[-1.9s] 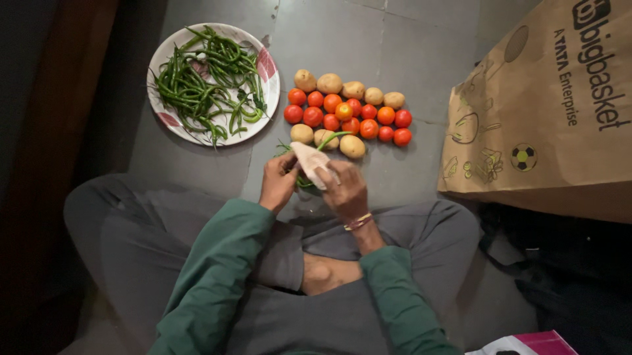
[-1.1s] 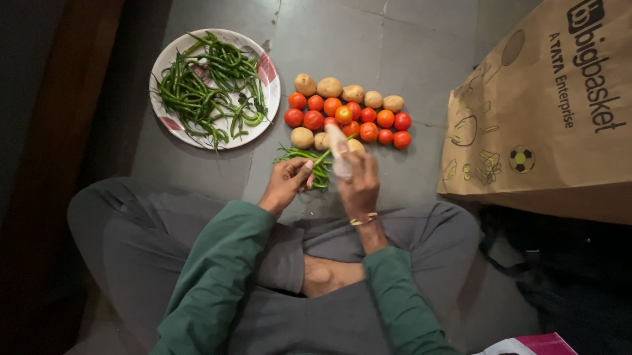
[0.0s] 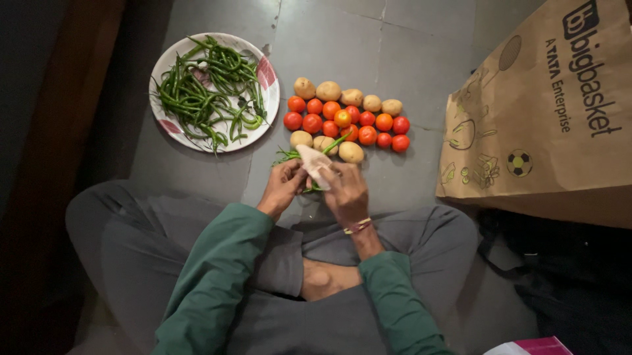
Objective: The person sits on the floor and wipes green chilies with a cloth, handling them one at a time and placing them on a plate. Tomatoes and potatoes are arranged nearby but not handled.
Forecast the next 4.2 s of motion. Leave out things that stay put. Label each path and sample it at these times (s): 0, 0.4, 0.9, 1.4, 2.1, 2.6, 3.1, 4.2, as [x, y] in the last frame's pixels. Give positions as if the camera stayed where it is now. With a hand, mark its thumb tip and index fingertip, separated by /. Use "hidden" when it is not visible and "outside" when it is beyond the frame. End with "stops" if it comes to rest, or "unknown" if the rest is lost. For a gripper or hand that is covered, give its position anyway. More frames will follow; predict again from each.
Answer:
pale pink cloth: [315, 164] [341, 155] [362, 154] [344, 150] [355, 148] [364, 142] [367, 148] [324, 158]
long curved green chili: [329, 149] [321, 159] [327, 158] [327, 164] [334, 164] [334, 162] [325, 158] [329, 151]
left hand: [307, 166]/[313, 169] [310, 166]/[315, 171] [310, 168]/[315, 167] [311, 170]/[312, 174] [321, 181]/[321, 179] [316, 174]/[316, 176] [309, 169]/[309, 170] [309, 166]/[309, 171]
right hand: [328, 184]/[323, 168] [347, 171]/[348, 160] [362, 162]/[374, 156] [346, 166]/[353, 156] [356, 161]/[365, 153] [364, 156]/[372, 146] [365, 160]/[379, 147] [334, 175]/[333, 162]

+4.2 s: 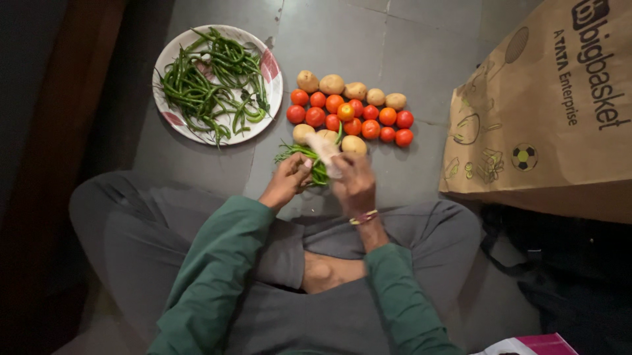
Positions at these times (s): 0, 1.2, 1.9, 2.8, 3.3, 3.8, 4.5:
pale pink cloth: [326, 154] [323, 156] [336, 147] [332, 154] [348, 149] [347, 160] [340, 164]
long curved green chili: [331, 147] [333, 144] [318, 152] [318, 156] [323, 154] [320, 142] [328, 150]
right hand: [336, 171]/[335, 158] [332, 174]/[331, 160] [344, 167]/[343, 153] [341, 174]/[339, 160] [352, 166]/[356, 153] [354, 160]/[355, 153] [349, 162]/[345, 151]

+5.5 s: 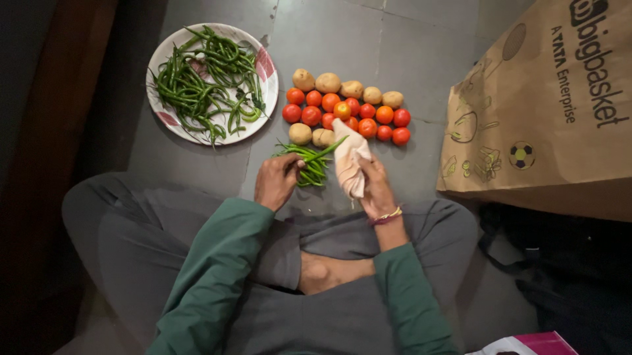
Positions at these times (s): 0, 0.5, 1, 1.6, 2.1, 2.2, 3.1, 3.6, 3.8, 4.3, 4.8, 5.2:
pale pink cloth: [350, 159] [345, 162] [308, 163] [310, 159] [321, 157] [313, 157] [345, 144] [332, 144] [325, 152] [340, 160] [322, 170] [324, 178]
long curved green chili: [325, 151] [323, 150] [320, 142] [320, 139] [321, 138] [322, 139] [312, 141] [313, 147] [311, 147] [307, 134] [299, 156] [303, 142]
left hand: [301, 162]/[300, 160] [300, 160]/[300, 158] [299, 162]/[306, 165] [302, 164]/[306, 169] [303, 160]/[308, 171] [304, 164]/[307, 172] [296, 149]/[306, 168] [297, 151]/[306, 172] [297, 151]/[306, 170] [301, 153]/[312, 163] [313, 170]/[316, 164] [316, 172]/[313, 161]
right hand: [359, 156]/[352, 148] [354, 160]/[350, 150] [325, 184]/[311, 169] [329, 180]/[316, 166] [336, 176]/[328, 162] [331, 177]/[319, 163] [344, 161]/[354, 149] [339, 165]/[339, 147] [336, 175]/[335, 158] [345, 158]/[348, 146] [326, 167]/[327, 157] [321, 169]/[323, 158]

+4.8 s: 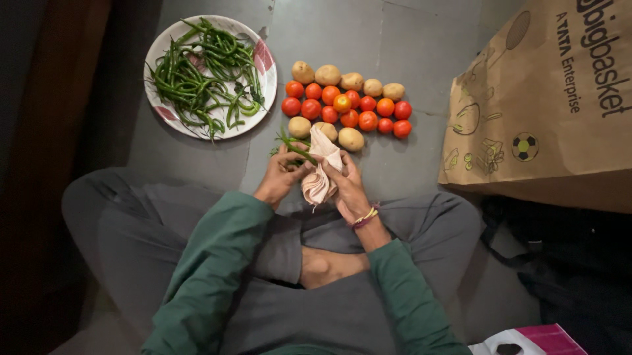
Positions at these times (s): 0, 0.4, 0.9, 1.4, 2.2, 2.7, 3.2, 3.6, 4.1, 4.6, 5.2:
pale pink cloth: [322, 166] [325, 174] [349, 151] [333, 150] [323, 153] [315, 156] [316, 156] [322, 155] [325, 152] [321, 154] [320, 155]
long curved green chili: [299, 151] [303, 137] [287, 146] [285, 142] [292, 149] [294, 152] [291, 152] [291, 146] [296, 141] [295, 144] [295, 148]
left hand: [313, 165]/[316, 160] [316, 167]/[313, 156] [300, 150]/[301, 143] [290, 144]/[293, 134] [297, 150]/[299, 143] [302, 152]/[303, 142] [303, 152]/[302, 140] [295, 146]/[298, 138] [287, 142]/[296, 148] [286, 140]/[294, 149] [301, 148]/[301, 141]
right hand: [326, 162]/[327, 152] [322, 164]/[323, 153] [342, 162]/[356, 154] [340, 174]/[337, 153] [329, 177]/[326, 157] [324, 178]/[316, 160] [329, 182]/[317, 159] [332, 178]/[324, 157] [334, 171]/[327, 153] [334, 173]/[326, 155] [329, 175]/[325, 156]

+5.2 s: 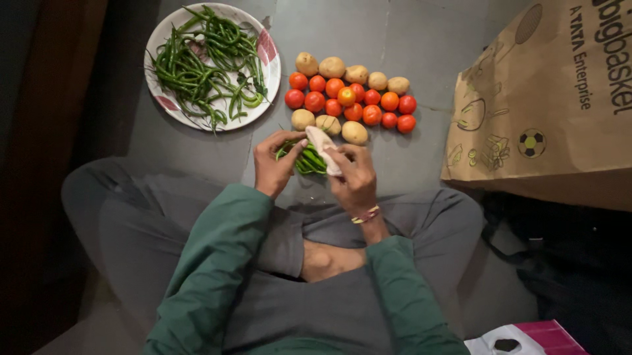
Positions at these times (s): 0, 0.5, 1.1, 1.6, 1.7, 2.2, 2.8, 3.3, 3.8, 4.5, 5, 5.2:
pale pink cloth: [324, 149] [323, 149] [337, 176] [329, 172] [326, 172] [326, 178] [324, 178] [353, 170] [354, 156] stops
left hand: [305, 142]/[305, 135] [306, 145]/[305, 135] [302, 143]/[303, 137] [320, 163]/[318, 157] [309, 148]/[306, 146] [295, 144]/[290, 143] [291, 142]/[287, 140] [256, 115]/[248, 114] [238, 102]/[229, 99] [232, 72]/[224, 62] [202, 57]/[209, 39] [199, 53]/[204, 41]
right hand: [333, 169]/[329, 150] [332, 170]/[326, 148] [332, 153]/[327, 147] [327, 154]/[328, 146] [324, 154]/[326, 147] [320, 162]/[324, 156] [317, 161]/[323, 152] [378, 139]/[347, 144] [371, 138]/[352, 134] stops

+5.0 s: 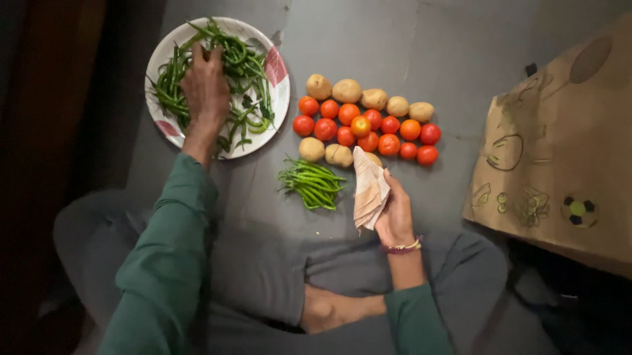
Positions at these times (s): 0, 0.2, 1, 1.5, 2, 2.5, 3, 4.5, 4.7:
pale pink cloth: [368, 189] [369, 187] [370, 187] [373, 181] [364, 182] [376, 185] [382, 187] [320, 203] [338, 197]
slender green chili: hidden hidden hidden [238, 107] [307, 166] [322, 168] [316, 169] [329, 154] [323, 208]
left hand: [208, 70]/[216, 49] [205, 64]/[211, 51] [204, 54]/[207, 46] [238, 113]/[239, 108] [303, 179]/[303, 175] [311, 187]/[312, 181] [308, 187]/[312, 182] [316, 201]/[323, 191] [319, 208]/[331, 198]
right hand: [388, 173]/[371, 162] [388, 172]/[370, 161] [390, 173]/[374, 160] [391, 180]/[377, 160] [390, 174]/[366, 162] [399, 186]/[397, 184] [384, 193]/[397, 177] [326, 229]/[312, 212] [342, 218]/[333, 199]

